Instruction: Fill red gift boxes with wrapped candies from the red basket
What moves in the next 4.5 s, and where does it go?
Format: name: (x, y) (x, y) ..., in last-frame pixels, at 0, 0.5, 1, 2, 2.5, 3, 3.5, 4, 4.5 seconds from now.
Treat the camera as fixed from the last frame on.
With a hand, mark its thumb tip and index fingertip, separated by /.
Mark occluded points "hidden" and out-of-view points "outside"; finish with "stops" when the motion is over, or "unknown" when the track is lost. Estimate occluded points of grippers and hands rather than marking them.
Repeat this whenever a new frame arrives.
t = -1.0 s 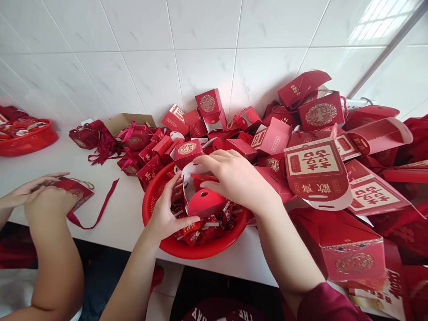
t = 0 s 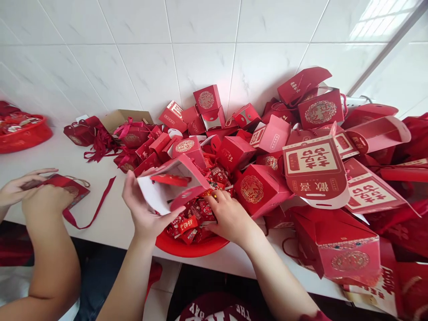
red gift box with gold emblem and white interior: (174, 185) (182, 184) (188, 186) (199, 189) (197, 184) (181, 174) (173, 173) (182, 175) (181, 176)
red gift box with round gold emblem: (261, 190) (261, 190) (261, 190) (261, 190) (261, 190) (261, 190) (254, 173) (251, 176) (251, 176)
flat red snack packet: (171, 180) hidden hidden (189, 190) (195, 187) hidden hidden hidden (185, 176)
left hand: (186, 207)/(132, 173) (182, 197)/(155, 167) unknown
right hand: (208, 226)/(205, 202) (215, 206)/(207, 203) (193, 211)/(181, 211) (201, 200)/(198, 188) (212, 185)/(202, 185) (275, 229)/(274, 221) (252, 204)/(252, 199) (259, 228)/(252, 225) (213, 227)/(206, 205)

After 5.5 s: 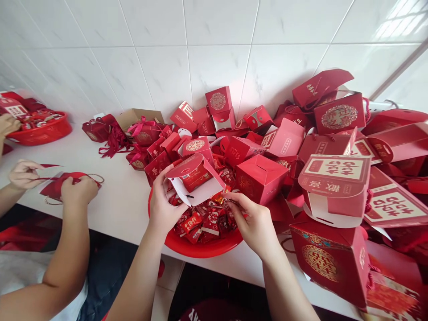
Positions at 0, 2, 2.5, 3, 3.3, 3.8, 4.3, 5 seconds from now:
red gift box with gold emblem and white interior: (195, 179) (199, 182) (202, 179) (206, 183) (203, 179) stops
red and black wrapped candy: hidden hidden hidden hidden hidden (223, 212) (236, 193) hidden
left hand: (198, 199)/(171, 168) (189, 197)/(177, 172) (198, 203)/(174, 168) (202, 207)/(177, 167) (201, 203)/(178, 169) (196, 197)/(178, 170) (199, 199)/(181, 171) (199, 199)/(180, 171)

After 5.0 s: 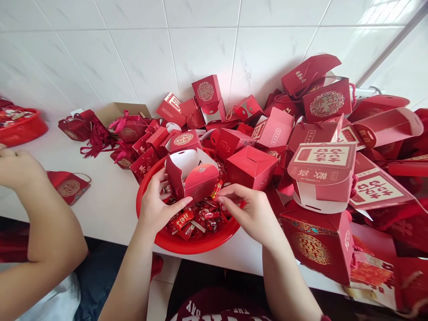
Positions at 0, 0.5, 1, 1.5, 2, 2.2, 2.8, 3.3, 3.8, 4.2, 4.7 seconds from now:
red gift box with gold emblem and white interior: (193, 176) (183, 171) (178, 167) (178, 170) (185, 185) (185, 181) (167, 165) (170, 164) (168, 166) (170, 165) (185, 171)
left hand: (189, 196)/(167, 168) (183, 192)/(159, 167) (176, 184)/(156, 167) (176, 187)/(156, 169) (193, 212)/(154, 178) (190, 204)/(156, 173) (172, 186)/(146, 168) (175, 189)/(148, 168) (173, 188)/(149, 169) (175, 189)/(149, 169) (188, 203)/(157, 169)
right hand: (220, 197)/(216, 197) (212, 216)/(213, 214) (200, 203)/(197, 200) (193, 224)/(186, 222) (212, 220)/(210, 221) (219, 216)/(216, 211) (203, 219)/(189, 217) (194, 203)/(190, 202) (188, 227)/(176, 211) (187, 213)/(184, 211) (222, 216)/(224, 216)

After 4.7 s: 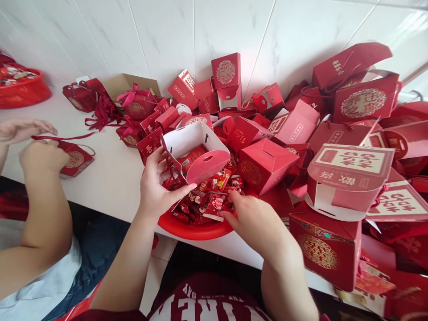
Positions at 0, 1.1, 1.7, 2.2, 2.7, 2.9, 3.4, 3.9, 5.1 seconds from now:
red gift box with gold emblem and white interior: (196, 154) (190, 151) (176, 145) (178, 147) (181, 148) (182, 148) (202, 168) (203, 163) (204, 181)
small red and white wrapped candy: hidden hidden (228, 176) (220, 181) (217, 185) (216, 185) hidden hidden hidden
left hand: (195, 188)/(166, 148) (191, 179)/(162, 146) (175, 165)/(153, 147) (175, 166)/(156, 147) (178, 168)/(158, 147) (179, 168)/(159, 146) (196, 192)/(178, 152) (197, 189)/(179, 151) (188, 198)/(176, 169)
right hand: (227, 206)/(229, 206) (212, 203)/(205, 190) (217, 179)/(214, 170) (208, 193)/(216, 175) (205, 197)/(211, 173) (207, 194)/(208, 176) (251, 169)/(238, 158) (211, 222)/(214, 209) (227, 191)/(230, 185)

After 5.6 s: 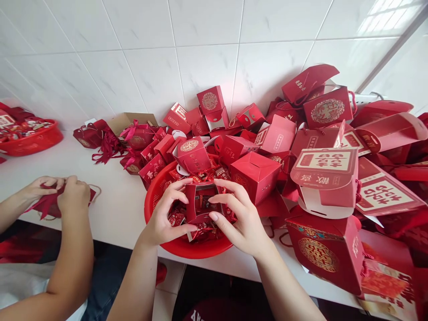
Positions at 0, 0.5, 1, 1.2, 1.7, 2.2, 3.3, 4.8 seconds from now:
red gift box with gold emblem and white interior: (202, 203) (201, 198) (203, 196) (205, 197) (206, 198) (207, 199) (207, 201) (115, 194)
left hand: (196, 226)/(187, 204) (196, 218)/(196, 190) (198, 218)/(195, 180) (193, 226)/(196, 181) (201, 216)/(200, 184) (201, 219)/(193, 182) (203, 220)/(206, 194) (132, 198)/(96, 193)
right hand: (211, 214)/(209, 203) (208, 178)/(201, 181) (213, 219)/(208, 214) (218, 225)/(212, 223) (220, 213)/(216, 207) (217, 204)/(219, 183) (206, 217)/(204, 201) (227, 204)/(224, 197)

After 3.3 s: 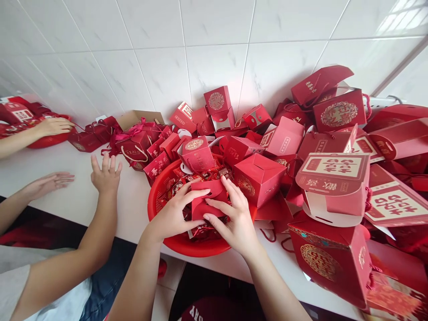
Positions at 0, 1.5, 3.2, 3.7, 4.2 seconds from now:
red gift box with gold emblem and white interior: (209, 200) (118, 187) (70, 186) stops
left hand: (204, 219)/(208, 192) (137, 192)/(104, 186) (156, 178)/(145, 168) unknown
right hand: (207, 216)/(206, 200) (229, 204)/(227, 196) (215, 246)/(214, 248) stops

